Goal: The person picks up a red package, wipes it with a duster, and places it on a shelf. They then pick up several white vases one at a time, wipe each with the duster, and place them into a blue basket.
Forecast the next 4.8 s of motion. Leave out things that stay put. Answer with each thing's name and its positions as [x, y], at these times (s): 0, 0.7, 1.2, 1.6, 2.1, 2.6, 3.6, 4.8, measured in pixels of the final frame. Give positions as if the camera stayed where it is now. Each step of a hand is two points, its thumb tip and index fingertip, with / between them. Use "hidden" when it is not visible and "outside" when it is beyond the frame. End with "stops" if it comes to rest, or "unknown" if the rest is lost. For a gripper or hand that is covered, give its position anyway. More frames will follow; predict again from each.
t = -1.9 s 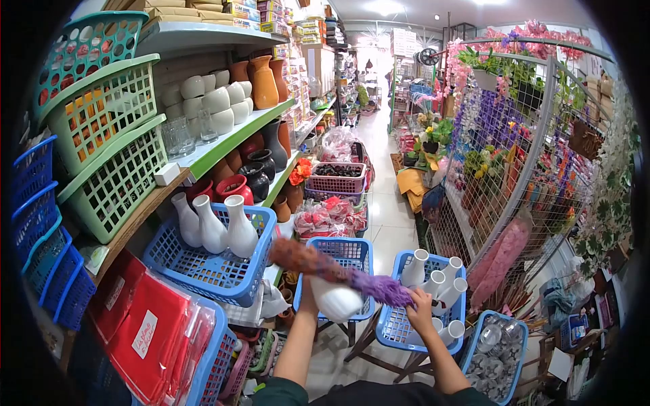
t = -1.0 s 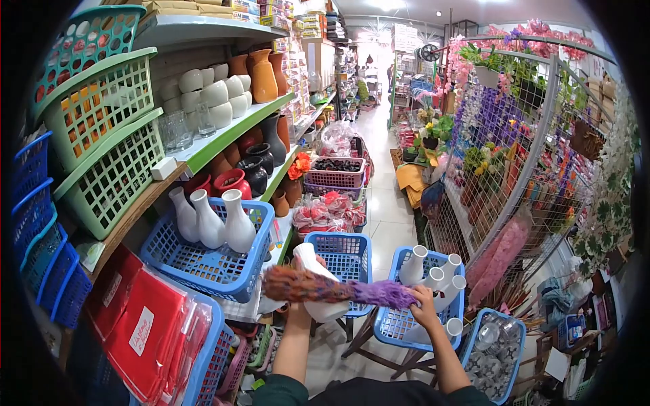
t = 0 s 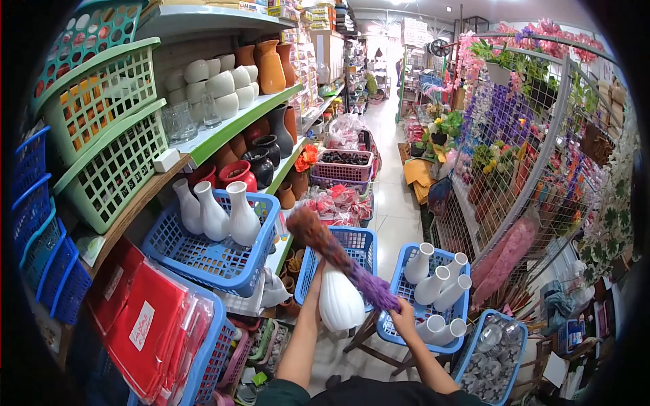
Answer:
white ribbed vase: [339, 296] [323, 315] [328, 301] [324, 267] [247, 195] [206, 210] [184, 225] [186, 230]
left hand: [320, 260]/[337, 265] [315, 286]/[317, 283] [321, 272]/[323, 269] [331, 255]/[321, 233] [255, 198]/[229, 175] [213, 206]/[193, 203] [182, 207]/[178, 207] [221, 224]/[218, 213]
right hand: [387, 309]/[389, 298] [349, 290]/[351, 281] [346, 271]/[346, 264] [318, 270]/[322, 242] [246, 210]/[247, 179] [206, 220]/[200, 198] [177, 218]/[179, 209] [219, 216]/[216, 197]

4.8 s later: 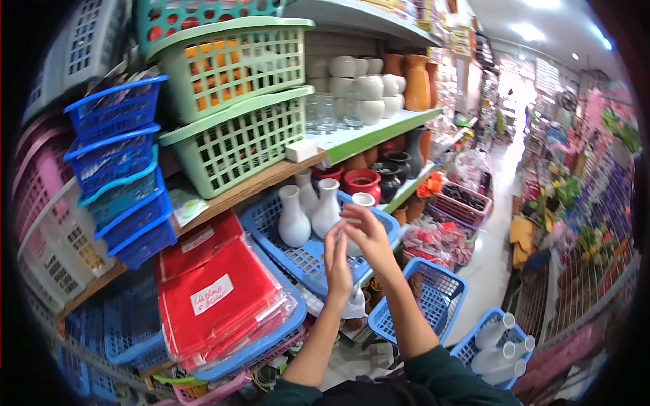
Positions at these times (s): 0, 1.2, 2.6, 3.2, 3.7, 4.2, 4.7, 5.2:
purple and brown duster: [419, 315] [419, 315] [419, 315] [418, 307] [461, 272] [456, 325] [456, 301] [458, 295]
white ribbed vase: [492, 358] [492, 358] [448, 331] [387, 346] [395, 337] [414, 316] [430, 330] [435, 334]
left hand: [342, 237]/[342, 223] [490, 367]/[493, 360] [456, 331]/[446, 316] [390, 335]/[391, 327] [393, 313]/[403, 313] [404, 283]/[423, 285] [431, 290]/[450, 291] [435, 293]/[453, 300]
right hand: [344, 228]/[346, 208] [513, 378]/[519, 372] [469, 314]/[474, 304] [416, 341]/[424, 329] [456, 329]/[472, 322] [503, 368]/[512, 356] [492, 356]/[500, 344] [491, 349]/[499, 337]

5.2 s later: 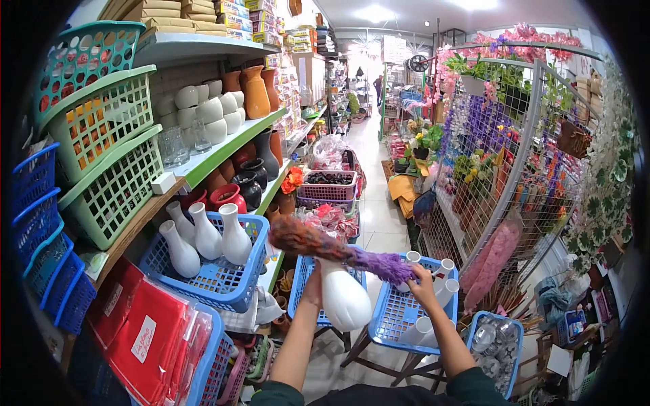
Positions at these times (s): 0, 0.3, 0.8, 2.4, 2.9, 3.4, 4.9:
purple and brown duster: [345, 254] [346, 286] [345, 250] [354, 286] [348, 262] [347, 250] [354, 251]
white ribbed vase: [342, 292] [319, 286] [349, 287] [321, 283] [340, 287] [350, 290] [357, 286]
left hand: [318, 258]/[339, 257] [297, 255]/[313, 254] [325, 247]/[346, 251] [298, 246]/[314, 244] [317, 252]/[336, 248] [326, 253]/[346, 250] [337, 253]/[354, 251]
right hand: [404, 281]/[405, 270] [416, 293]/[415, 280] [405, 279]/[406, 271] [419, 300]/[418, 290] [406, 291]/[407, 282] stops

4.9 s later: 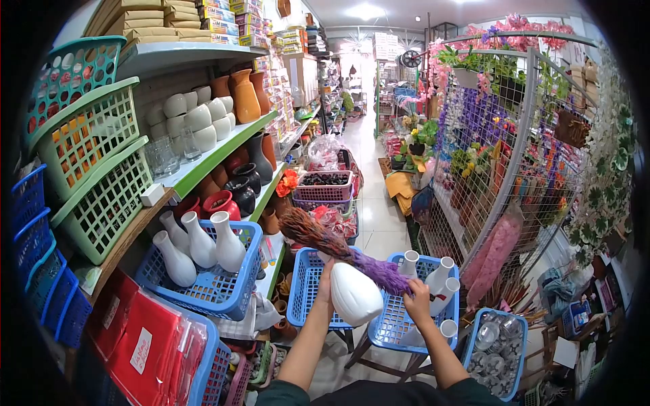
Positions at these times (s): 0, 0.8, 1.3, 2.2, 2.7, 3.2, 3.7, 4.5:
purple and brown duster: [348, 255] [344, 260] [327, 286] [330, 287] [334, 293] stops
white ribbed vase: [352, 290] [349, 295] [315, 307] [313, 321] [310, 308] [267, 260] [206, 240] [191, 259]
left hand: [330, 258]/[348, 255] [327, 259]/[347, 261] [295, 275]/[312, 274] [298, 293]/[303, 292] [294, 279]/[297, 277] [269, 256]/[252, 236] [195, 238]/[184, 232] [194, 239]/[174, 253]
right hand: [403, 293]/[405, 284] [391, 300]/[395, 293] [374, 324]/[377, 318] [339, 313]/[335, 312] [308, 279]/[306, 269] [261, 267]/[263, 239] [197, 241]/[191, 220] [184, 253]/[177, 239]

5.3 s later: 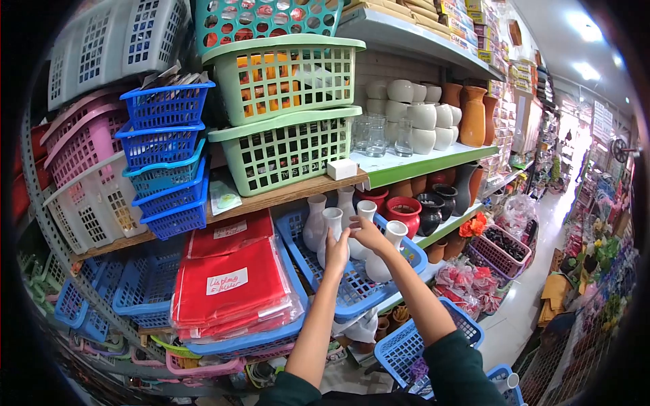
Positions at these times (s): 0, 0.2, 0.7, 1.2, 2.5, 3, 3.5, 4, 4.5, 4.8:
purple and brown duster: [418, 371] [418, 371] [418, 371] [418, 371] [418, 371] [418, 371] [418, 371] [431, 350] [469, 322] [480, 322]
white ribbed vase: outside outside outside outside outside outside [404, 370] [376, 377] [393, 369] [415, 357]
left hand: [350, 229]/[334, 228] [355, 243]/[348, 232] [402, 322]/[408, 308] [470, 396]/[480, 388] outside/[528, 400] outside/[536, 393] [417, 360]/[411, 344] [388, 359]/[388, 352] [402, 339]/[405, 339] [410, 321]/[424, 320]
right hand: [343, 233]/[350, 219] [361, 240]/[364, 224] [407, 328]/[418, 316] outside outside outside/[551, 401] [438, 368]/[446, 362] [413, 378]/[424, 376] [442, 374]/[453, 371] [474, 392]/[490, 384]

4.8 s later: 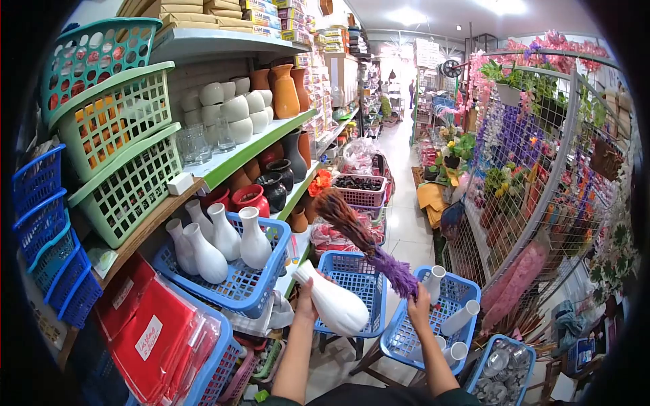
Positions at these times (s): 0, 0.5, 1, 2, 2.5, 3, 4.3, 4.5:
purple and brown duster: [368, 247] [353, 293] [341, 268] [341, 303] [332, 274] [331, 253] [337, 307] [335, 246]
white ribbed vase: [334, 301] [318, 271] [322, 289] [301, 279] [315, 296] [332, 293] [308, 278] [332, 294]
left hand: [306, 277]/[318, 270] [299, 245]/[316, 241] [292, 256]/[311, 248] [280, 251]/[304, 241] [292, 255]/[311, 246] [322, 256]/[311, 242] [287, 250]/[312, 239] [307, 252]/[323, 243]
right hand: [410, 296]/[417, 283] [430, 292]/[428, 280] [412, 287]/[412, 278] [406, 294]/[405, 286] [400, 289]/[399, 281] [395, 281]/[394, 272] [408, 306]/[408, 298] [399, 284]/[401, 276]

